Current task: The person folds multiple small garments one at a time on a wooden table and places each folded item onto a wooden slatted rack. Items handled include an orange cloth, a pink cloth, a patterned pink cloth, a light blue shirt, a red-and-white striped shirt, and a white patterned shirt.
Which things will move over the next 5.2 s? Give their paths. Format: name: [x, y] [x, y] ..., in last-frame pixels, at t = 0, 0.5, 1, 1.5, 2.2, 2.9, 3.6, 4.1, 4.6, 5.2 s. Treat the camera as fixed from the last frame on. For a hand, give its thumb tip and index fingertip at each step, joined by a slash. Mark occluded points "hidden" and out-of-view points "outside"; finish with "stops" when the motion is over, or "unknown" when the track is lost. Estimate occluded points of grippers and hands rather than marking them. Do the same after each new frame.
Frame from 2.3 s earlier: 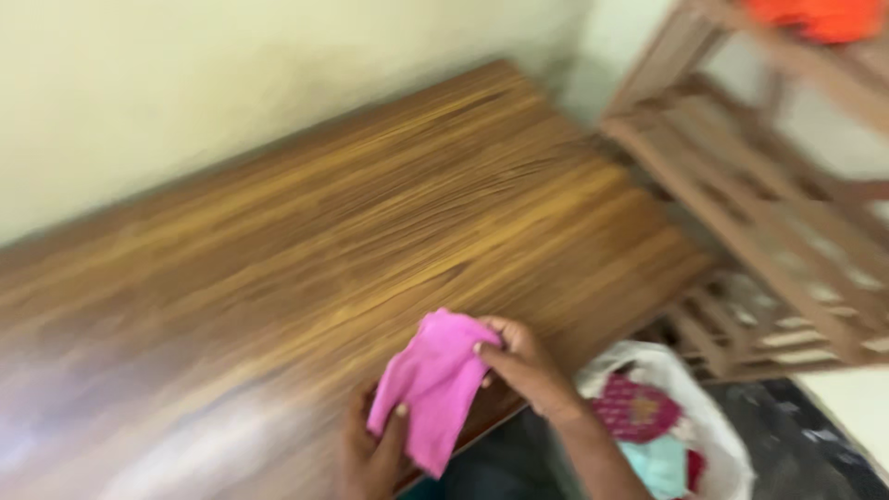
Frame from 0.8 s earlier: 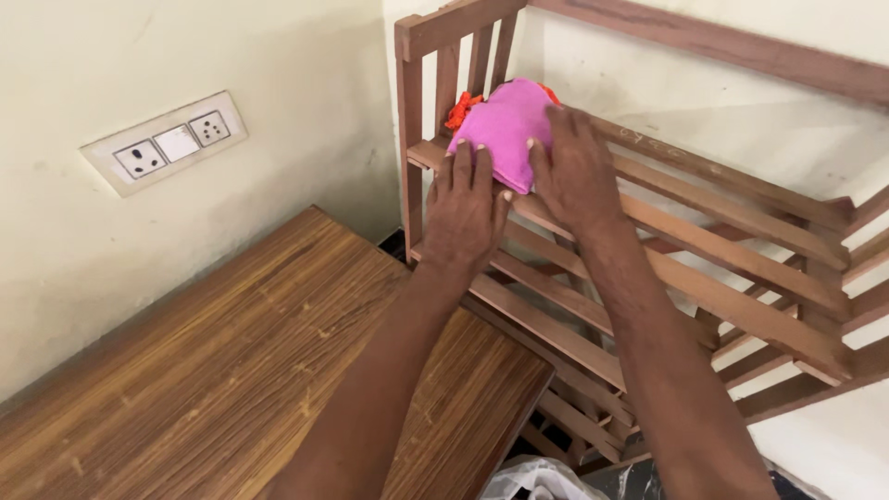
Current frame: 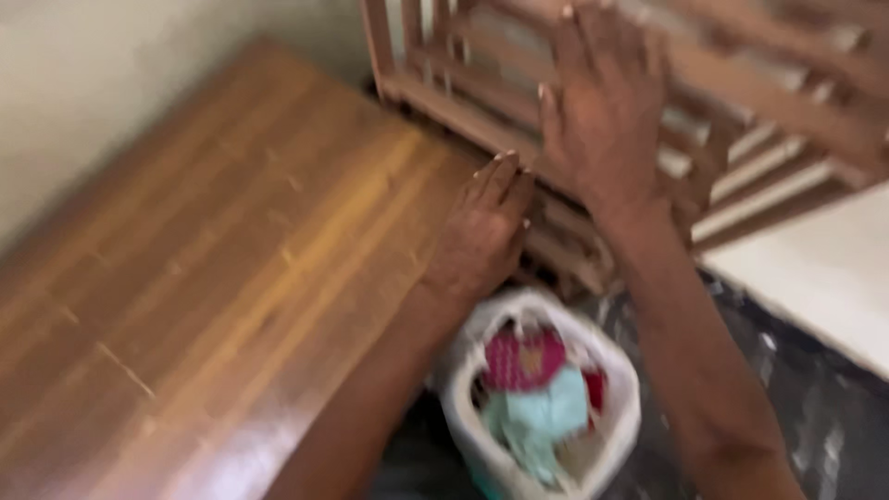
patterned magenta cloth: [524, 358] [524, 358] [523, 359] [510, 398] [316, 437] [225, 481] [180, 495] [188, 487] [208, 485] [213, 489]
left hand: [525, 224]/[524, 172] [513, 391]/[527, 365] [511, 425]/[516, 381] [507, 430]/[499, 377] [252, 430]/[280, 409] [167, 497]/[169, 482] outside outside outside outside/[141, 493]
right hand: [551, 91]/[572, 33] [550, 344]/[552, 327] [542, 371]/[550, 365] [509, 415]/[516, 408] [317, 452]/[326, 435] [223, 484]/[243, 440] [213, 476]/[231, 469] [243, 447]/[278, 401] [273, 416]/[284, 398] outside/[186, 455]

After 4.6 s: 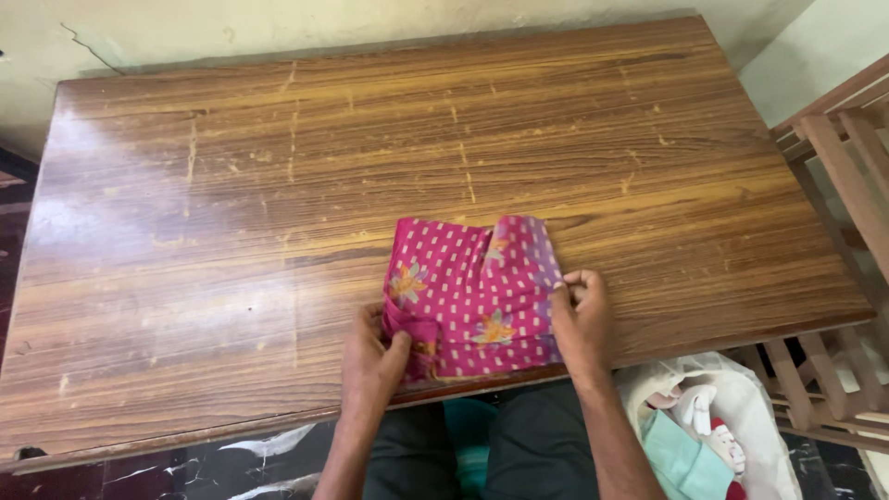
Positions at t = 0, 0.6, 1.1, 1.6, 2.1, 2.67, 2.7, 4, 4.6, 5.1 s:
patterned magenta cloth: [469, 297] [476, 301] [470, 301] [475, 300] [456, 263] [447, 254] [445, 254] [452, 259] [454, 262] [457, 278]
left hand: [405, 328]/[386, 304] [455, 311]/[447, 266] [428, 335]/[436, 285] [454, 294]/[433, 248] [430, 254]/[410, 210] [422, 248]/[401, 204] [421, 248]/[400, 204] [422, 247]/[402, 205] [416, 345]/[413, 309] [394, 323]/[396, 312]
right hand: [555, 282]/[561, 277] [471, 304]/[487, 264] [490, 290]/[515, 247] [507, 260]/[535, 224] [453, 266]/[473, 221] [427, 255]/[442, 214] [434, 249]/[450, 209] [489, 263]/[510, 223] [521, 330]/[518, 294] [535, 316]/[532, 310]

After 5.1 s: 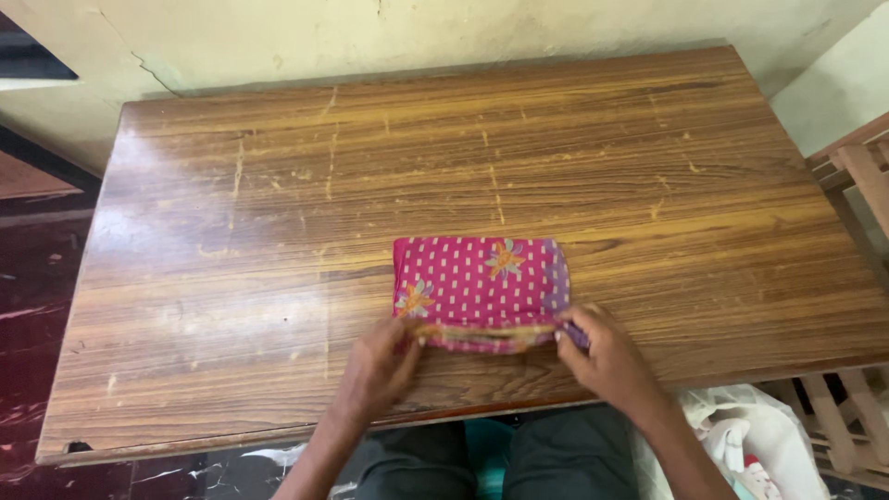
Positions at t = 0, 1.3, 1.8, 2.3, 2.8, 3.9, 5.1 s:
patterned magenta cloth: [481, 294] [480, 278] [488, 276] [486, 277] [485, 278] [487, 279] [491, 287]
left hand: [418, 336]/[420, 326] [457, 279]/[451, 237] [465, 289]/[445, 243] [462, 288]/[443, 244] [463, 288]/[445, 244] [461, 290]/[444, 246] [465, 304]/[448, 257]
right hand: [558, 336]/[555, 330] [481, 285]/[489, 251] [536, 271]/[562, 241] [537, 306]/[549, 311] [542, 309]/[551, 311] [570, 280]/[572, 280] [549, 287]/[581, 264]

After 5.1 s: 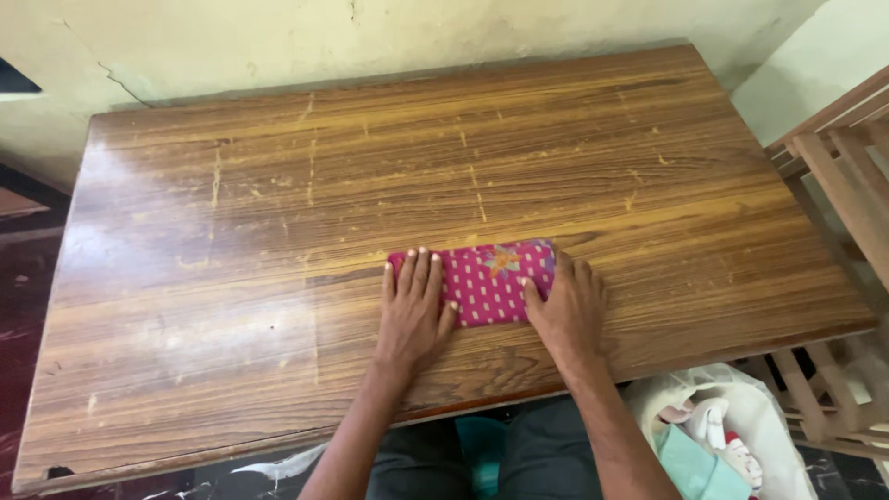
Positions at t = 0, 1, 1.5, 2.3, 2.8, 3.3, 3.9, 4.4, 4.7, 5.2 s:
patterned magenta cloth: [475, 285] [442, 288] [438, 297] [449, 309] [448, 314] [462, 323] [504, 347] [707, 326] outside outside
left hand: [451, 302]/[433, 256] [417, 311]/[400, 277] [410, 319]/[406, 277] [423, 322]/[404, 277] [448, 362]/[394, 327] [457, 339]/[412, 308] [485, 354]/[466, 322] [680, 315]/[651, 281] outside/[870, 187] outside
right hand: [532, 283]/[561, 259] [420, 314]/[434, 280] [451, 322]/[451, 292] [470, 363]/[479, 323] [470, 306]/[484, 274] [487, 328]/[502, 314] [541, 350]/[541, 315] [746, 344]/[745, 324] outside outside

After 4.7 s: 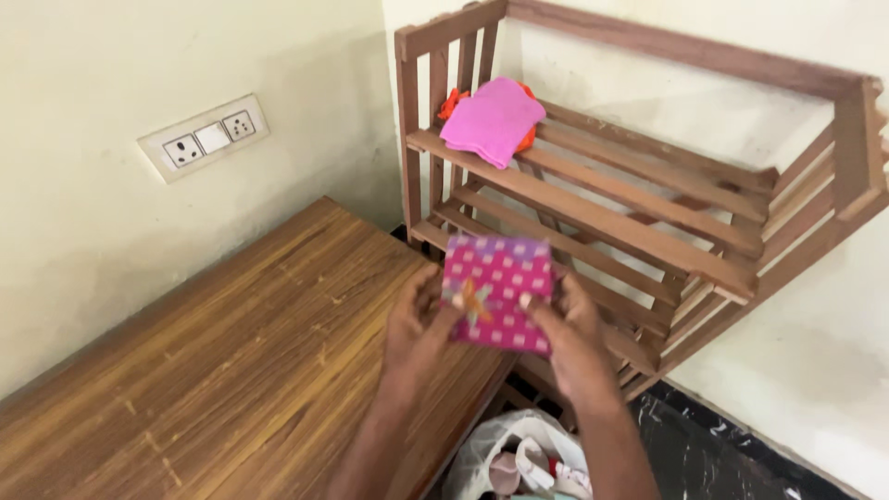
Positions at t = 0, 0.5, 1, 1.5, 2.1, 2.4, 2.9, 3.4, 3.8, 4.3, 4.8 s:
patterned magenta cloth: [497, 293] [503, 116] [501, 119] hidden hidden hidden hidden hidden hidden hidden hidden
light blue shirt with flower print: outside outside outside outside outside outside outside outside outside [387, 477] [298, 486]
left hand: [459, 300]/[438, 267] [497, 147]/[475, 102] [504, 248]/[510, 197] [540, 434]/[533, 366] outside outside outside outside/[541, 494] [525, 499]/[540, 482] [310, 477]/[317, 453] outside
right hand: [520, 298]/[526, 275] [529, 121]/[553, 108] [513, 217]/[517, 183] [541, 374]/[534, 354] outside/[568, 489] outside/[592, 492] outside/[581, 493] outside/[568, 471] outside [454, 443]/[454, 421] [410, 467]/[415, 424]

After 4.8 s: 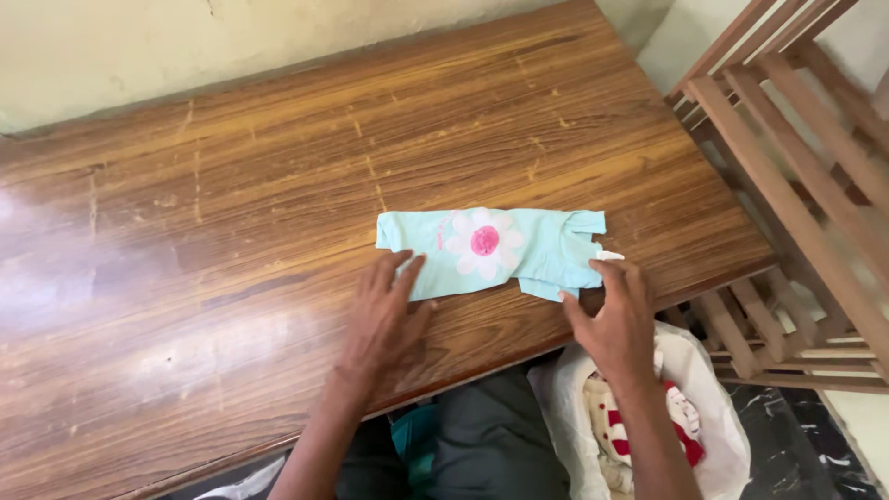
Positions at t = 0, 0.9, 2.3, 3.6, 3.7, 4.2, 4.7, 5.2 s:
light blue shirt with flower print: [493, 251] [495, 261] [401, 235] [412, 236] [413, 235] [414, 236] [408, 254] [409, 249]
left hand: [431, 302]/[417, 255] [547, 238]/[545, 219] [335, 281]/[331, 241] [346, 277]/[354, 253] [347, 276]/[353, 259] [346, 266]/[360, 256] [368, 368]/[354, 357] [386, 289]/[361, 247]
right hand: [566, 296]/[593, 263] [543, 288]/[598, 246] [494, 256]/[489, 237] [504, 273]/[495, 267] [504, 274]/[496, 267] [505, 274]/[497, 268] [525, 304]/[518, 293] [392, 287]/[395, 249]

